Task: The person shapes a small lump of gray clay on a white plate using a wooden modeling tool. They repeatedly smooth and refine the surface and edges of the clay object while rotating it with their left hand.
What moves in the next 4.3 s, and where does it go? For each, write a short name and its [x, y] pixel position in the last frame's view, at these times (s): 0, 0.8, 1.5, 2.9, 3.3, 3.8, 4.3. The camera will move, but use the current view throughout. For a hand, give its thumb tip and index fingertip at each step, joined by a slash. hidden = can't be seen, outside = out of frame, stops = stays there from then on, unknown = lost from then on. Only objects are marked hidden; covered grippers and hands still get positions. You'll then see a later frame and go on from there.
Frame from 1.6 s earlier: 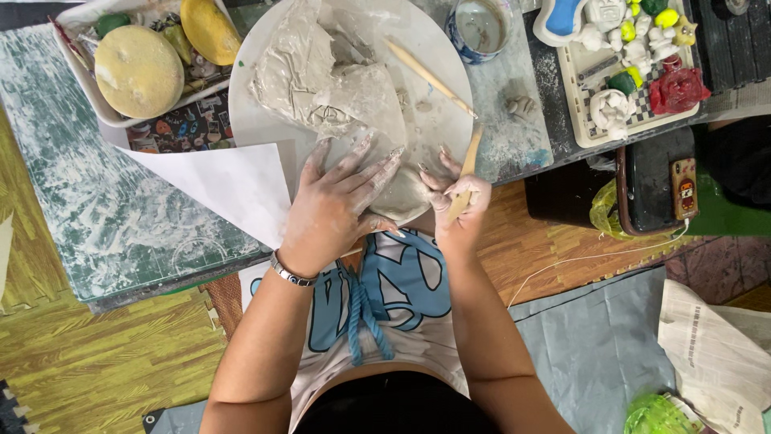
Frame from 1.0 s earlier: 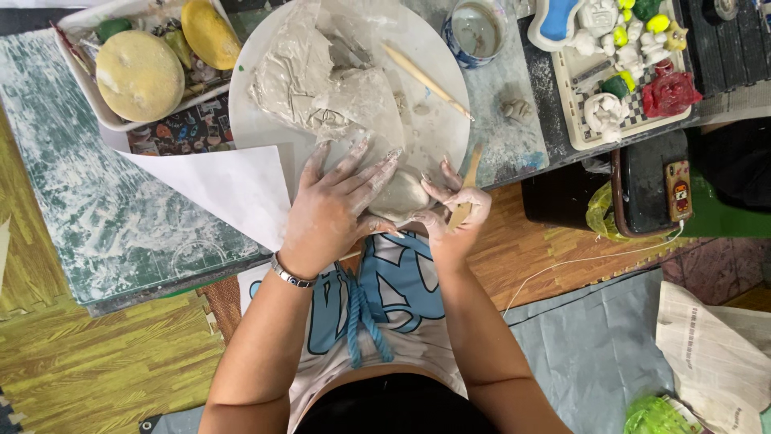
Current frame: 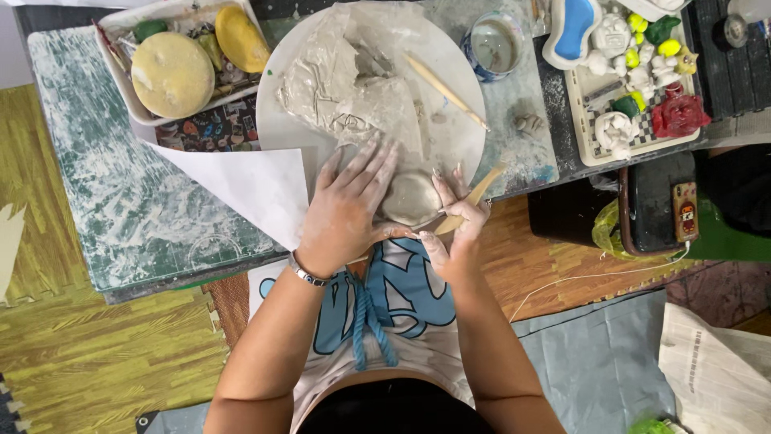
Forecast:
flat wooden modeling tool: [467, 201] [468, 197] [441, 176] [413, 170] [412, 171] [411, 181] [409, 188]
small gray clay dish: [411, 198] [413, 196] [396, 201] [371, 203] stops
left hand: [408, 235]/[391, 152] [397, 230]/[385, 188] [383, 229]/[374, 182] [357, 214]/[351, 172] [361, 213]/[357, 170] [369, 227]/[346, 171] [365, 222]/[347, 173]
right hand: [423, 235]/[452, 213] [423, 230]/[449, 208] [390, 226]/[423, 189] [383, 202]/[405, 183] [384, 202]/[403, 181] [366, 220]/[386, 193] [362, 221]/[381, 198]

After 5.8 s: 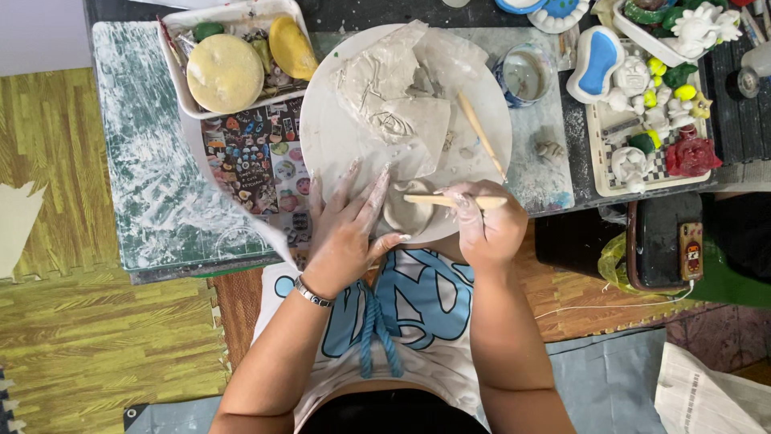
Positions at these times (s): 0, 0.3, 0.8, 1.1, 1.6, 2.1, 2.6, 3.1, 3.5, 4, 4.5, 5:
flat wooden modeling tool: [455, 201] [461, 200] [451, 184] [443, 189] [468, 202] [478, 230] [487, 237] [486, 223] [464, 237] [462, 262] [476, 209] [476, 195]
small gray clay dish: [407, 207] [407, 211] [408, 210] [410, 209] [410, 208] [411, 208] [414, 208] [412, 209] [423, 211] [423, 210] [423, 205] [424, 203]
left hand: [404, 240]/[383, 174] [407, 247]/[384, 178] [408, 247]/[384, 176] [407, 249]/[387, 177] [404, 256]/[385, 175] [407, 255]/[385, 176] [411, 254]/[388, 177] [408, 263]/[383, 179] [405, 248]/[392, 183] [402, 253]/[393, 185] stops
right hand: [462, 191]/[452, 191] [468, 184]/[464, 185] [454, 169]/[454, 169] [452, 175]/[443, 179] [495, 187]/[476, 193] [508, 218]/[491, 221] [519, 229]/[502, 227] [464, 259]/[463, 238] [409, 265]/[437, 254] [397, 285]/[427, 272] [419, 233]/[452, 222] [426, 218]/[456, 205]

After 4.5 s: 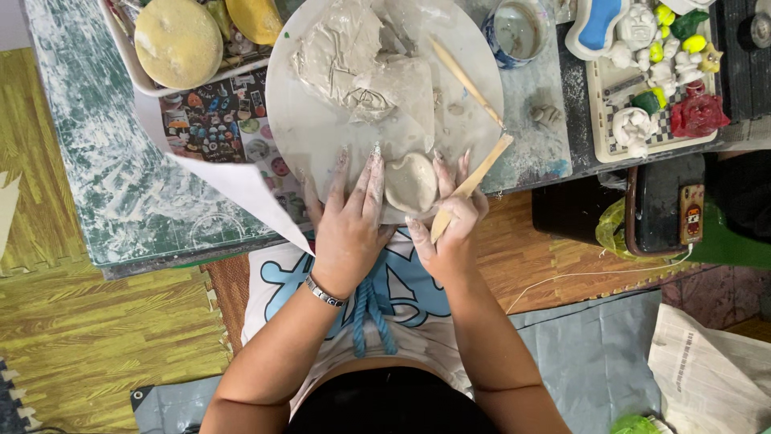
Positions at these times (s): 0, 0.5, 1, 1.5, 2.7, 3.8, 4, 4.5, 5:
flat wooden modeling tool: [469, 187] [467, 172] [458, 170] [543, 105] [463, 201] [450, 200] [440, 214] [412, 217] [412, 225]
small gray clay dish: [411, 184] [411, 182] [404, 181] [377, 214] [393, 204] [390, 200] stops
left hand: [394, 231]/[377, 159] [391, 235]/[377, 160] [388, 235]/[374, 155] [393, 256]/[339, 167] [417, 238]/[370, 156] [405, 232]/[369, 162] [406, 232]/[369, 161] stops
right hand: [407, 215]/[443, 202] [414, 199]/[446, 184] [411, 198]/[434, 184] [592, 105]/[552, 83] [508, 191]/[487, 192] [483, 208]/[471, 197] [471, 230]/[453, 214] [441, 258]/[426, 233] [442, 259]/[422, 237]

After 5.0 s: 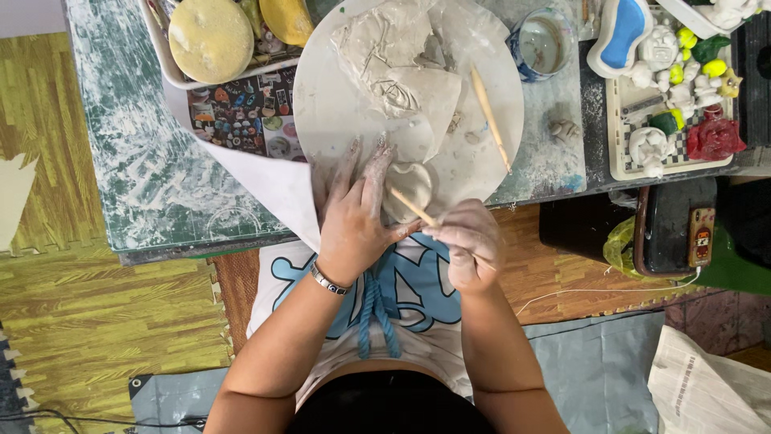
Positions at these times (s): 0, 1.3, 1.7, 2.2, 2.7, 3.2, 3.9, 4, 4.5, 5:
flat wooden modeling tool: [429, 219] [492, 205] [491, 202] [447, 182] [431, 178] [452, 170] [458, 180] [458, 184] [470, 182] [470, 191]
left hand: [422, 225]/[386, 150] [430, 227]/[389, 150] [432, 227]/[392, 151] [430, 225]/[384, 142] [412, 205]/[392, 149] [420, 226]/[398, 156] [416, 249]/[383, 163] [410, 248]/[384, 169] [408, 245]/[386, 167] [409, 263]/[377, 179]
right hand: [458, 254]/[437, 233] [518, 211]/[505, 202] [517, 201]/[500, 196] [442, 239]/[436, 220] [389, 220]/[418, 206] [406, 214]/[435, 195] [411, 219]/[448, 199] [405, 221]/[447, 202] [395, 221]/[452, 196] [403, 215]/[454, 200]

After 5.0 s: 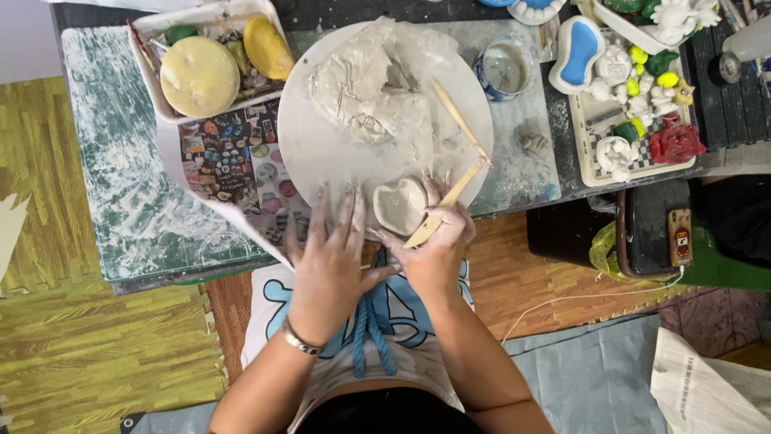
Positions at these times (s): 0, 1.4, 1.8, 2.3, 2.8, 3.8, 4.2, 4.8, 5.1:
flat wooden modeling tool: [446, 203] [450, 172] [447, 173] [445, 176] [453, 187] [450, 184] [449, 181] [451, 185] [452, 188]
small gray clay dish: [400, 205] [410, 198] [407, 195] [406, 198] [409, 193] [416, 196] [414, 200] stops
left hand: [393, 274]/[358, 196] [383, 216]/[373, 170] [385, 221]/[389, 163] [393, 215]/[391, 168] [389, 202]/[391, 166] [400, 186]/[395, 161] [403, 184]/[396, 166] [398, 184]/[387, 156] [398, 188]/[391, 174]
right hand: [385, 229]/[430, 211] [418, 230]/[448, 188] [408, 232]/[442, 185] [409, 232]/[442, 189] [391, 230]/[438, 201] [425, 216]/[443, 195] [411, 218]/[444, 203] [398, 226]/[443, 205] [398, 230]/[443, 207]

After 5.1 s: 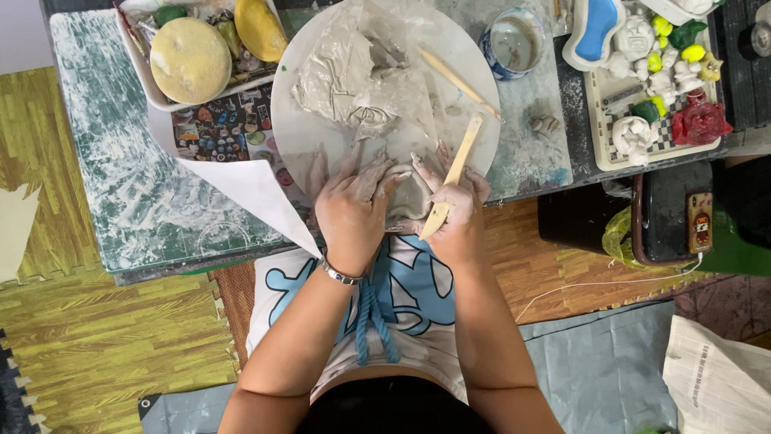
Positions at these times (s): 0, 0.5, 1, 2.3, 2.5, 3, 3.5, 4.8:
flat wooden modeling tool: [452, 178] [459, 185] [456, 191] [455, 186] [453, 186] [700, 76] outside [459, 184]
small gray clay dish: [407, 197] [407, 196] [408, 190] [400, 191] [402, 192] [406, 202] [406, 202] [377, 192]
left hand: [395, 179]/[388, 164] [385, 180]/[385, 170] [380, 181]/[377, 170] [408, 244]/[382, 160] [410, 239]/[387, 166] [405, 238]/[374, 161] [411, 254]/[384, 174] [403, 220]/[367, 157]
right hand: [395, 223]/[442, 198] [393, 224]/[441, 199] [397, 222]/[445, 198] [420, 189]/[443, 187] [420, 189]/[441, 188] [762, 125]/[713, 69] outside [479, 172]/[461, 178]

